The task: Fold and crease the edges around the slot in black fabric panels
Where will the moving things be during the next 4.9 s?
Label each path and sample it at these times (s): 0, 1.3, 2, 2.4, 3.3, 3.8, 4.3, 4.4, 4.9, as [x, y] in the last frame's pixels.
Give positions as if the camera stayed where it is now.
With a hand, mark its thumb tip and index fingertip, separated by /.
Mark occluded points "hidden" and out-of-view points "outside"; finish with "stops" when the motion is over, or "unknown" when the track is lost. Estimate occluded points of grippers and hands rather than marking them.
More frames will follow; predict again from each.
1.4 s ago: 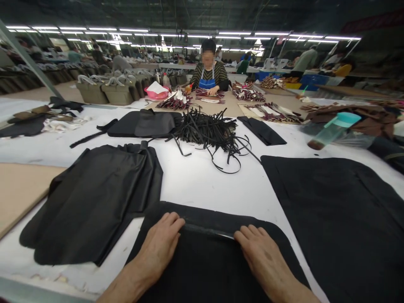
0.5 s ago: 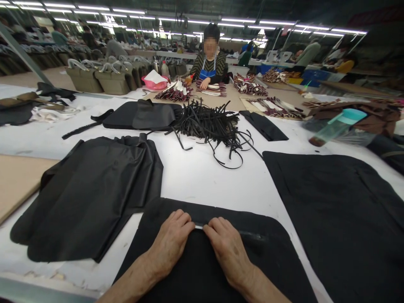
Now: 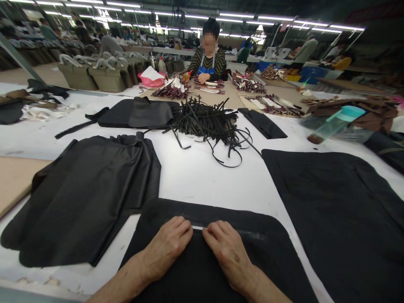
black slotted fabric panel: [207, 255] [200, 258] [212, 262] [211, 261] [211, 260] [210, 256] [208, 252] [208, 252] [215, 262]
left hand: [188, 239]/[194, 237] [160, 235]/[175, 232] [193, 248]/[209, 231] [208, 253]/[219, 237] [225, 246]/[235, 240] [238, 254]/[245, 238] [243, 253]/[258, 239] [241, 252]/[257, 240] [217, 256]/[225, 238]
right hand: [207, 238]/[202, 235] [207, 241]/[197, 234] [227, 244]/[222, 242] [232, 247]/[226, 242] [247, 242]/[247, 247] [258, 252]/[252, 248] [273, 257]/[261, 244] [273, 258]/[258, 241] [282, 260]/[259, 241]

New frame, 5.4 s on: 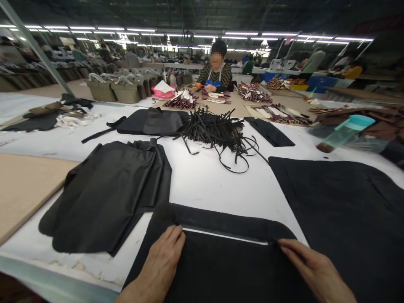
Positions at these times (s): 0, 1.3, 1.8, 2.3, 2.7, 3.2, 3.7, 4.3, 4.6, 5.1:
left hand: [172, 245]/[187, 235] [182, 223]/[185, 229] [183, 222]/[188, 223] [184, 220]/[185, 224] [183, 217]/[185, 223] [184, 219]/[189, 218] [193, 229]/[213, 225] [171, 225]/[184, 222] [202, 238]/[215, 231] [199, 238]/[215, 229]
right hand: [285, 248]/[280, 244] [197, 223]/[196, 228] [207, 226]/[205, 229] [226, 228]/[225, 234] [228, 225]/[225, 231] [228, 222]/[226, 228] [230, 222]/[226, 226] [230, 223]/[226, 228] [229, 223]/[225, 228] [254, 236]/[251, 237]

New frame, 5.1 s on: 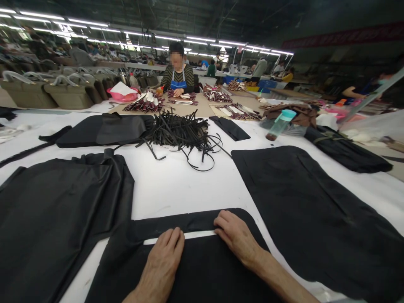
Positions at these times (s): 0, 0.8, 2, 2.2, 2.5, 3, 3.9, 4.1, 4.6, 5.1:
black slotted fabric panel: [189, 261] [187, 259] [188, 249] [187, 249] [187, 249] [186, 248] [189, 250] [192, 257] [189, 261] [185, 261]
left hand: [167, 249]/[184, 234] [173, 251]/[190, 231] [197, 241]/[215, 228] [200, 240]/[214, 228] [202, 240]/[214, 228] [209, 240]/[218, 224] [219, 234]/[231, 224] [220, 237]/[230, 223] [197, 241]/[205, 227] [176, 253]/[183, 236]
right hand: [219, 229]/[216, 230] [220, 221]/[220, 225] [234, 225]/[233, 228] [233, 226]/[231, 230] [232, 223]/[231, 229] [231, 220]/[231, 225] [243, 218]/[242, 223] [237, 220]/[236, 226] [219, 238]/[206, 227] [236, 239]/[222, 229]

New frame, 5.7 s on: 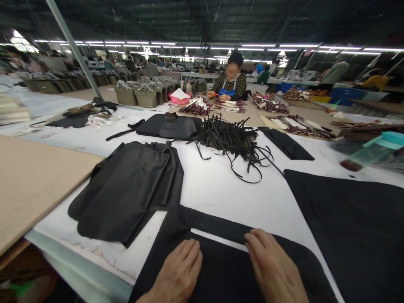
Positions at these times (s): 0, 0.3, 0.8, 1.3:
black slotted fabric panel: [224, 265] [223, 264] [224, 270] [226, 279]
left hand: [193, 265]/[203, 252] [190, 255]/[200, 241] [189, 264]/[201, 247] [188, 258]/[197, 245]
right hand: [254, 248]/[243, 244] [196, 224]/[196, 228] [193, 223]/[194, 224] [217, 215]/[217, 221]

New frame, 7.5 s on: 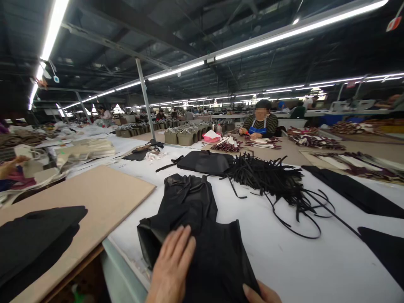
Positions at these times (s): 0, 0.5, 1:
black fabric panel: [211, 261] [237, 277] [270, 298]
black fabric panel: [186, 202] [179, 217] [173, 217]
left hand: [169, 252]/[189, 231] [162, 199]/[163, 199] [215, 253]/[208, 234]

